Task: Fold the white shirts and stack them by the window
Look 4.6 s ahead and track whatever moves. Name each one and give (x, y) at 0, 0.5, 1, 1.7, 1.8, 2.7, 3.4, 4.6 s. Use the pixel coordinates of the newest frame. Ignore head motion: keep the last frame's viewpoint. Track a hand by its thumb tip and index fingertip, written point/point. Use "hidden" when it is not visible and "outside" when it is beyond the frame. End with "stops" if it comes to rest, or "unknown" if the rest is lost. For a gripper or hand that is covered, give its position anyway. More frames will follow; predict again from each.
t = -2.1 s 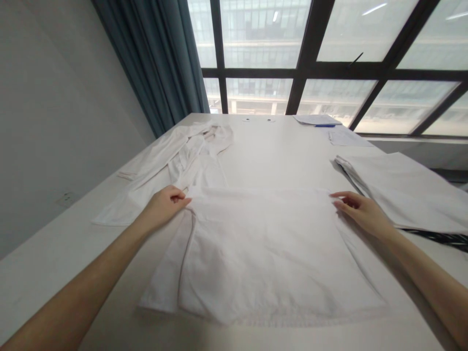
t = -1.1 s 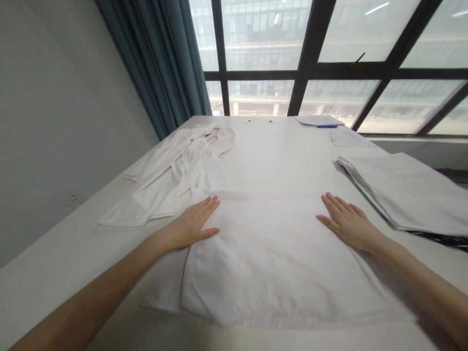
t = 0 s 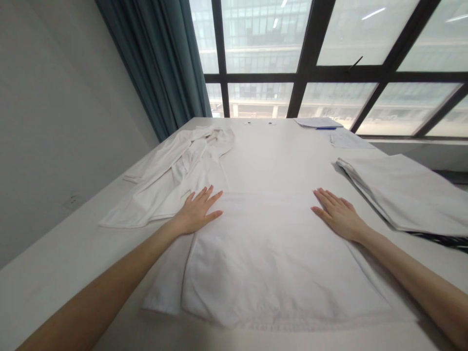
left hand: (220, 211)/(221, 194) (205, 198)/(206, 189) (202, 193)/(199, 187) (201, 192)/(196, 193) (201, 191)/(197, 192) (200, 193)/(199, 192) (205, 192)/(212, 188) (227, 191)/(223, 190)
right hand: (313, 208)/(312, 193) (326, 202)/(332, 183) (330, 193)/(334, 185) (332, 198)/(329, 195) (332, 198)/(330, 194) (333, 199)/(332, 194) (327, 199)/(324, 185) (307, 191)/(308, 193)

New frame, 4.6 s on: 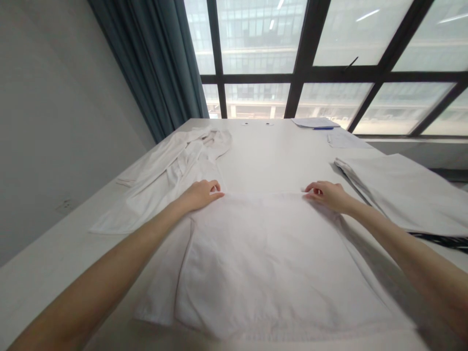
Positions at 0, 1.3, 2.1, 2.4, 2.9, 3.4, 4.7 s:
white shirt: (265, 263) (268, 231) (267, 234) (267, 233) (267, 233) (292, 238) (247, 231)
left hand: (223, 194)/(219, 193) (253, 220)/(252, 200) (234, 263)/(243, 227) (216, 227)/(219, 208) (196, 208)/(199, 197) (206, 222)/(219, 217) (230, 185)/(226, 175)
right hand: (305, 193)/(306, 194) (294, 220)/(287, 205) (316, 296)/(289, 256) (331, 227)/(320, 215) (336, 221)/(337, 204) (365, 212)/(360, 204) (223, 237)/(212, 207)

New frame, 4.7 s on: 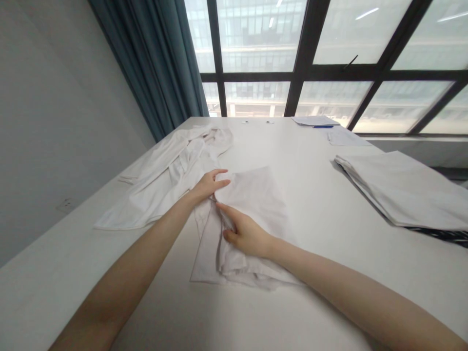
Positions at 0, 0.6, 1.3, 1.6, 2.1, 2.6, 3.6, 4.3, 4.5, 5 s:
white shirt: (250, 226) (277, 213) (288, 207) (288, 209) (290, 206) (289, 202) stops
left hand: (233, 181)/(228, 172) (238, 189)/(236, 190) (240, 200)/(232, 209) (239, 202)/(232, 209) (247, 212)/(246, 211) (256, 227)/(258, 225) (246, 211)/(256, 214) (248, 212)/(258, 209) (246, 214)/(257, 214) (249, 217)/(259, 217)
right hand: (227, 232)/(215, 202) (293, 232)/(260, 229) (321, 235)/(310, 233) (313, 250)/(306, 252) (313, 259)/(305, 257) (329, 224)/(329, 227) (335, 209)/(328, 204) (330, 214)/(326, 212) (326, 220)/(323, 218) (337, 209)/(334, 209)

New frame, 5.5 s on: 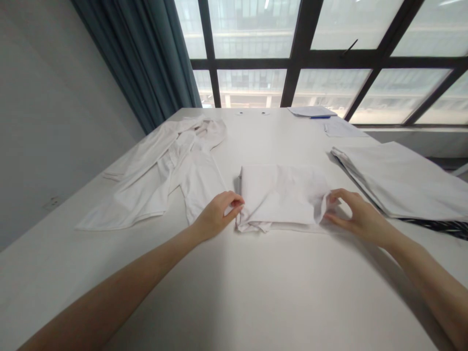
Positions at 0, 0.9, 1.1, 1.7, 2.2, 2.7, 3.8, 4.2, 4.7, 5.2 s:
left hand: (241, 206)/(243, 207) (240, 188)/(243, 186) (243, 190)/(248, 188) (241, 211)/(244, 214) (240, 223)/(241, 225) (237, 224)/(242, 224) (247, 226)/(238, 224) (243, 219)/(239, 223) (243, 221)/(240, 224) (244, 226)/(252, 224)
right hand: (325, 214)/(328, 206) (299, 226)/(294, 221) (297, 228)/(293, 225) (297, 230)/(291, 223) (299, 232)/(283, 224) (273, 238)/(256, 232) (265, 226)/(263, 224) (267, 224)/(263, 222) (270, 219)/(266, 215) (268, 224)/(267, 224)

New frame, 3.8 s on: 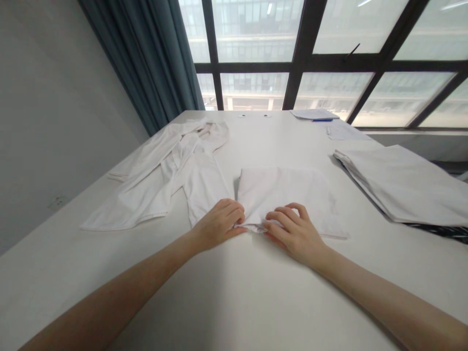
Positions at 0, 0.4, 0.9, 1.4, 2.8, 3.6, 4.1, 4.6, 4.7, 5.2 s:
white shirt: (286, 201) (286, 200) (286, 200) (286, 200) (287, 202) (287, 201) (285, 202) (288, 208) (292, 212) (300, 215)
left hand: (249, 229)/(240, 226) (245, 221)/(241, 225) (245, 223)/(242, 226) (246, 229)/(254, 226) (253, 229)/(248, 233) (249, 226)/(247, 227) (243, 215)/(235, 225) (253, 249)/(246, 248) (257, 260)/(251, 260) (243, 195)/(247, 182)
right hand: (267, 228)/(266, 227) (269, 227)/(265, 225) (272, 222)/(268, 217) (271, 227)/(269, 227) (330, 216)/(342, 224) (335, 215)/(351, 227) (327, 215)/(328, 215) (327, 227)/(323, 230) (334, 228)/(334, 232) (286, 242)/(272, 238)

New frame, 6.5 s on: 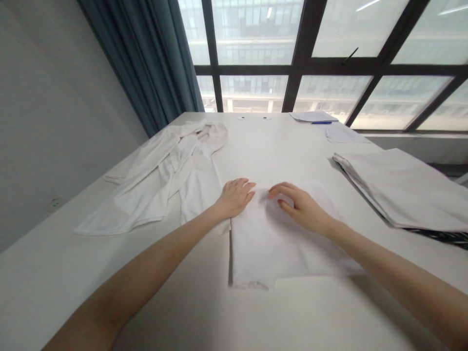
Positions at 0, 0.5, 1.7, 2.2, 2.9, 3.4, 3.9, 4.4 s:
white shirt: (288, 232) (292, 237) (296, 245) stops
left hand: (253, 193)/(256, 185) (242, 185)/(242, 191) (248, 197)/(257, 194) (256, 191)/(260, 190) (253, 188)/(260, 190) (249, 197)/(259, 186) (246, 195)/(251, 199) (246, 192)/(243, 200)
right hand: (282, 203)/(269, 200) (288, 195)/(291, 191) (274, 200)/(274, 198) (276, 199)/(278, 197) (276, 200)/(279, 197) (277, 200)/(278, 197) (274, 208)/(256, 203) (271, 210)/(256, 205)

